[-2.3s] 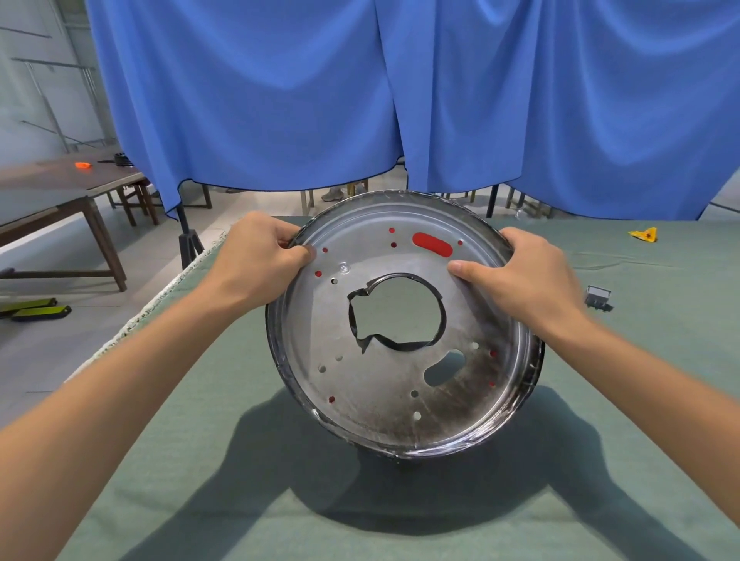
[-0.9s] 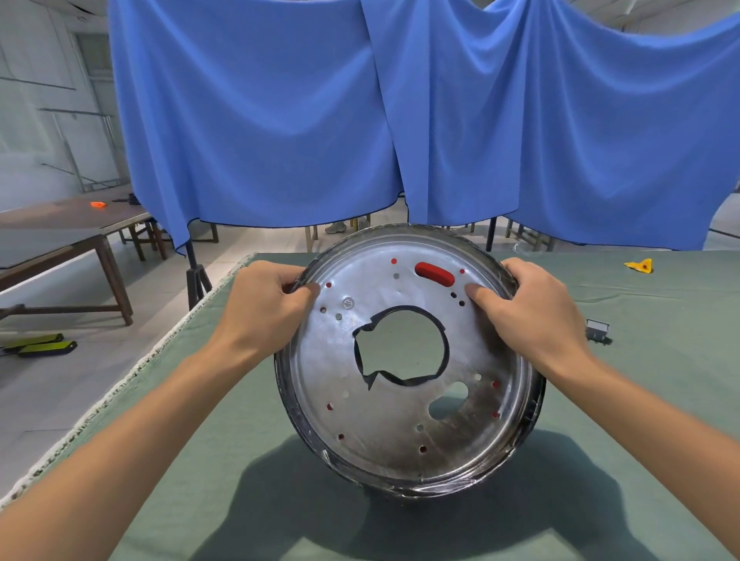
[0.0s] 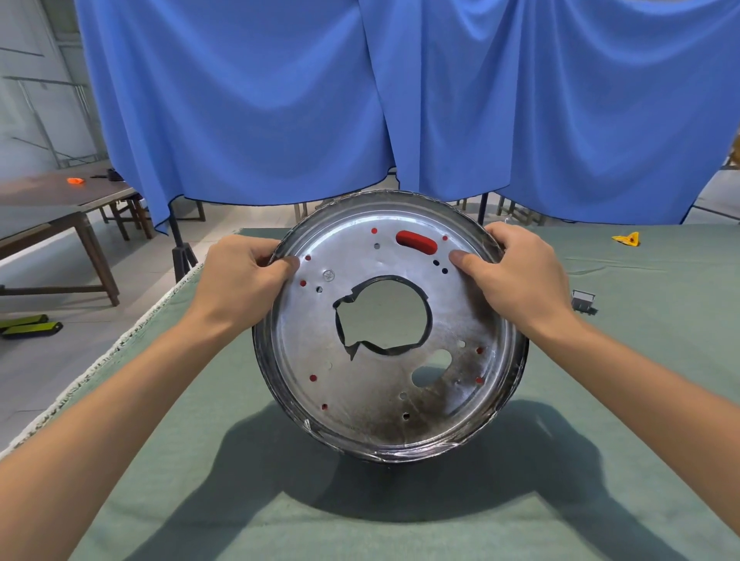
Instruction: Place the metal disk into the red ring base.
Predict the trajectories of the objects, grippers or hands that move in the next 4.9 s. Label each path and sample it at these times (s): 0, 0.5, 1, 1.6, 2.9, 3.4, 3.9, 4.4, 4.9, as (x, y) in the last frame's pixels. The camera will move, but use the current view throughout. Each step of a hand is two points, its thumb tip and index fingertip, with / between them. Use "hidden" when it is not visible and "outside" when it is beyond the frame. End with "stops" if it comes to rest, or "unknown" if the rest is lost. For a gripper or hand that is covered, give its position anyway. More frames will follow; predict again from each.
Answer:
perforated metal disk: (391, 326) (409, 324) (409, 321) (414, 328) (414, 342) (411, 366) (416, 370) (491, 322) (432, 360)
red ring base: (416, 242) (426, 247) (422, 248) (426, 251) (424, 248) (306, 418) (399, 313) stops
left hand: (293, 253)/(279, 275) (300, 255)/(291, 273) (299, 252)/(287, 272) (303, 257)/(284, 282) (305, 233)/(285, 284) (306, 281)/(297, 321) (311, 292)/(297, 316) (330, 247)/(328, 267) (314, 288)/(292, 308)
right hand: (450, 245)/(467, 244) (455, 255)/(469, 254) (454, 251)/(466, 255) (458, 256)/(469, 256) (460, 252)/(468, 253) (432, 295)/(460, 302) (441, 299)/(464, 308) (466, 294)/(472, 294) (444, 293)/(465, 306)

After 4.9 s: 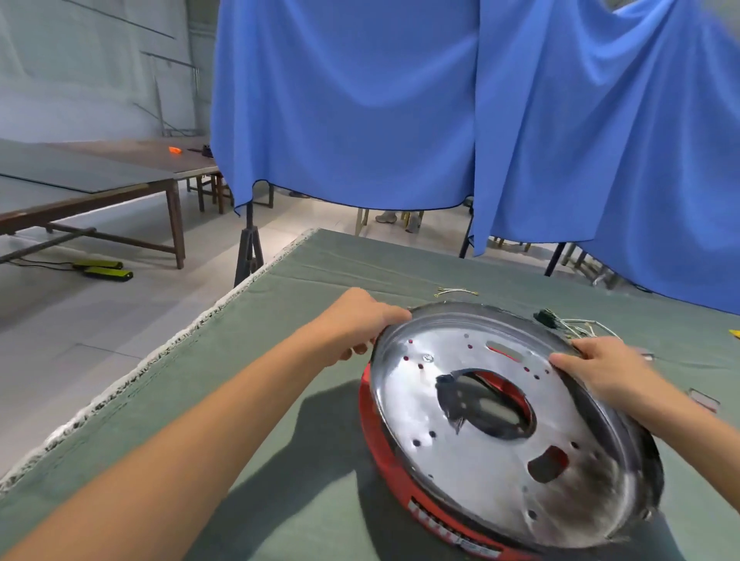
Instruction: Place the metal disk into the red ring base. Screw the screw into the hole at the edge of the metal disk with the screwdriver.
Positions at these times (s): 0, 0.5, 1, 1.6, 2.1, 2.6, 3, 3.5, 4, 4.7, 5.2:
perforated metal disk: (512, 426) (474, 427) (464, 433) (462, 418) stops
black and orange screwdriver: (535, 335) (535, 335) (576, 383) (552, 332) (525, 324) (546, 281) (524, 299) (519, 300) (522, 297) (509, 304) (555, 284)
small dark screw: hidden hidden hidden hidden hidden hidden (388, 240) (387, 245) (385, 241) (371, 258) (415, 280)
left hand: (409, 317)/(384, 332) (378, 353)/(377, 362) (376, 365)/(378, 372) (395, 307)/(405, 305) (392, 310)/(385, 306) (405, 244)/(412, 244) (377, 236)/(394, 236) (389, 242)/(408, 239) (388, 241)/(406, 238) (377, 255)/(376, 258) (399, 277)/(410, 282)
right hand: (544, 355)/(568, 378) (560, 350)/(566, 368) (582, 363)/(595, 395) (560, 351)/(565, 362) (528, 341)/(532, 348) (563, 302)/(567, 294) (549, 318)/(558, 305) (542, 318)/(550, 307) (546, 308)/(554, 303) (554, 307)/(545, 310) (566, 279)/(571, 275)

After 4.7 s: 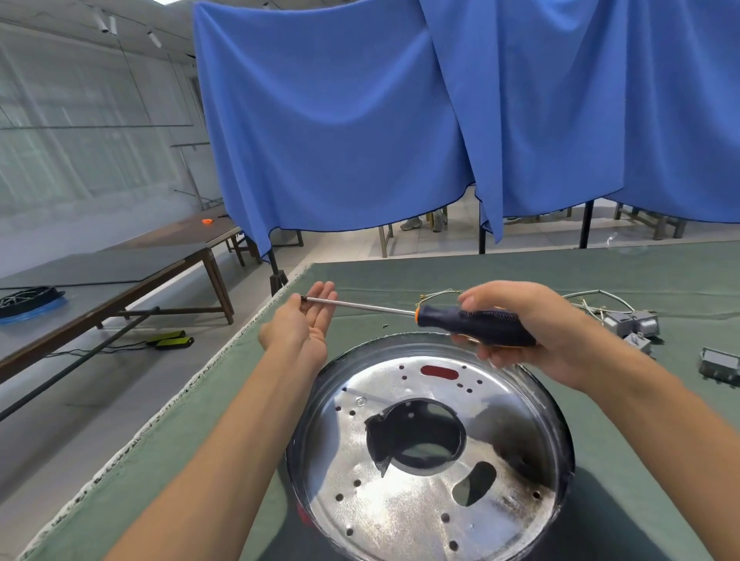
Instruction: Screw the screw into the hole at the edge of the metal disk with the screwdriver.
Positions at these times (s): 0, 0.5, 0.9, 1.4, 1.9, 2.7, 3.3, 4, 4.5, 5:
perforated metal disk: (429, 448) (429, 448) (433, 442) (423, 456) (393, 425) (423, 433) (470, 445) hidden hidden (473, 464)
black and orange screwdriver: (422, 315) (449, 289) (483, 280) (497, 291) (493, 289) (478, 302) (424, 276) hidden hidden (377, 291)
small dark screw: (303, 298) (324, 316) (361, 299) (385, 319) (374, 318) (358, 401) (343, 475) hidden hidden (332, 487)
left hand: (304, 296)/(313, 296) (327, 311)/(346, 311) (459, 385)/(455, 404) (599, 525)/(552, 524) (518, 452)/(499, 473) (397, 386)/(388, 424) (320, 393)/(314, 399) unknown
right hand: (458, 309)/(453, 314) (448, 282)/(451, 277) (483, 268)/(490, 266) (494, 283)/(499, 281) (491, 279)/(497, 276) (478, 282)/(484, 286) (413, 223)/(429, 254) unknown

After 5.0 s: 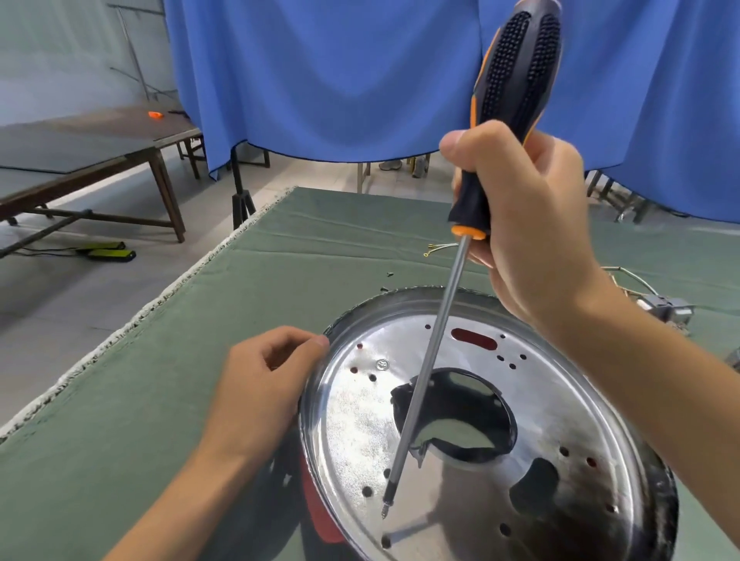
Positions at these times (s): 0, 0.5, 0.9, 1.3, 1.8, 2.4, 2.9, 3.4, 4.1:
perforated metal disk: (483, 437) (488, 438) (485, 439) (518, 372) (487, 287) (471, 313) (460, 382) (467, 418) (495, 424)
red ring base: (321, 511) (321, 511) (325, 501) (335, 427) (400, 382) (485, 219) (521, 341) hidden hidden
black and orange screwdriver: (469, 229) (474, 230) (480, 235) (616, 178) (707, 218) (626, 226) (704, 197) (639, 225) (556, 202)
small dark screw: (385, 510) (386, 502) (401, 497) (431, 459) (486, 366) (424, 363) (445, 348) (454, 372) (413, 338)
left hand: (333, 337)/(337, 353) (326, 373)/(298, 393) (366, 398)/(346, 388) (358, 340)/(355, 321) (380, 308)/(374, 292) (346, 301)/(356, 250) (356, 312)/(386, 305) (450, 302)/(461, 282) (359, 318)/(338, 330)
right hand: (447, 143)/(518, 173) (451, 140)/(524, 175) (457, 147)/(531, 181) (644, 37)/(716, 105) outside/(725, 179) (670, 142)/(657, 205) outside (675, 144)/(665, 188) (584, 124)/(580, 171)

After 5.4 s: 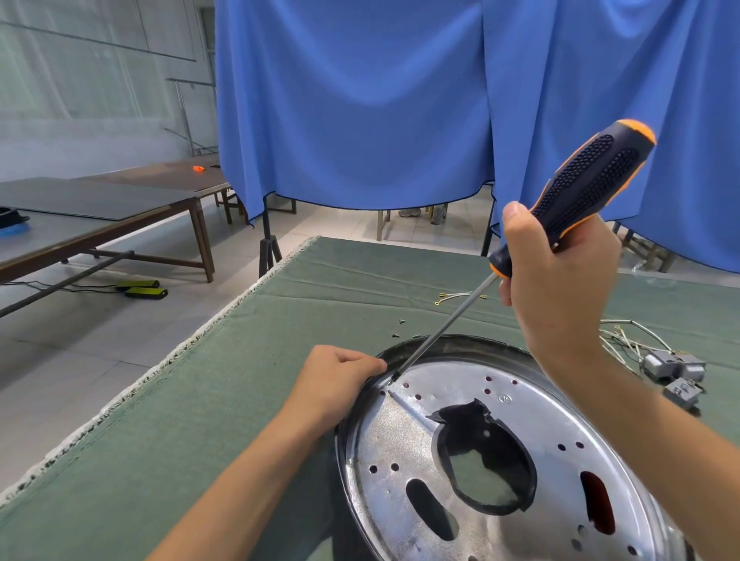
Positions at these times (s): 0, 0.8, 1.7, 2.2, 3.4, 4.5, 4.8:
black and orange screwdriver: (502, 265) (492, 270) (447, 269) (468, 255) (477, 263) (468, 268) (459, 270)
small dark screw: (391, 382) (387, 391) (378, 399) (381, 388) (378, 402) stops
left hand: (383, 361)/(376, 388) (384, 360)/(378, 383) (375, 369)/(352, 394) (372, 369)/(357, 398) (370, 373)/(351, 404) (370, 375)/(343, 408) (369, 374)/(339, 406)
right hand: (511, 208)/(522, 240) (499, 213)/(511, 249) (436, 207)/(466, 238) (463, 189)/(493, 224) (477, 204)/(498, 238) (469, 213)/(496, 246) (460, 208)/(488, 245)

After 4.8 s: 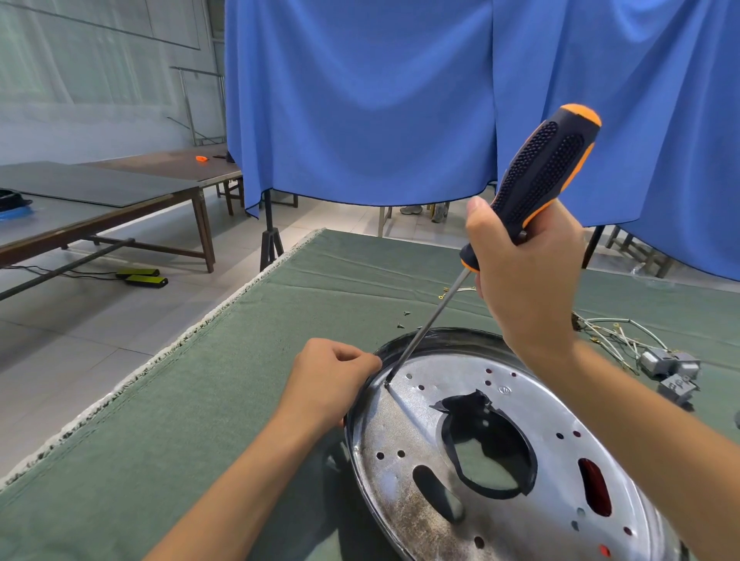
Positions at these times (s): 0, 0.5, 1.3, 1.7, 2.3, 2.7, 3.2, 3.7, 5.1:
black and orange screwdriver: (473, 259) (452, 263) (454, 224) (481, 216) (506, 268) (515, 288) (506, 293) (511, 293) (581, 259)
small dark screw: (386, 384) (386, 387) (386, 374) hidden hidden hidden hidden hidden (380, 284)
left hand: (377, 360)/(350, 388) (377, 361)/(357, 392) (378, 344)/(361, 372) (379, 346)/(378, 364) (390, 352)/(398, 353) (378, 349)/(384, 352) (390, 341)/(392, 342) (370, 385)/(368, 388) (373, 286)/(398, 285)
right hand: (476, 199)/(501, 236) (439, 198)/(471, 230) (439, 205)/(439, 212) (473, 191)/(473, 202) (497, 252)/(493, 257) (502, 273)/(507, 282) (493, 281)/(499, 284) (499, 279)/(505, 282) (583, 237)/(585, 251)

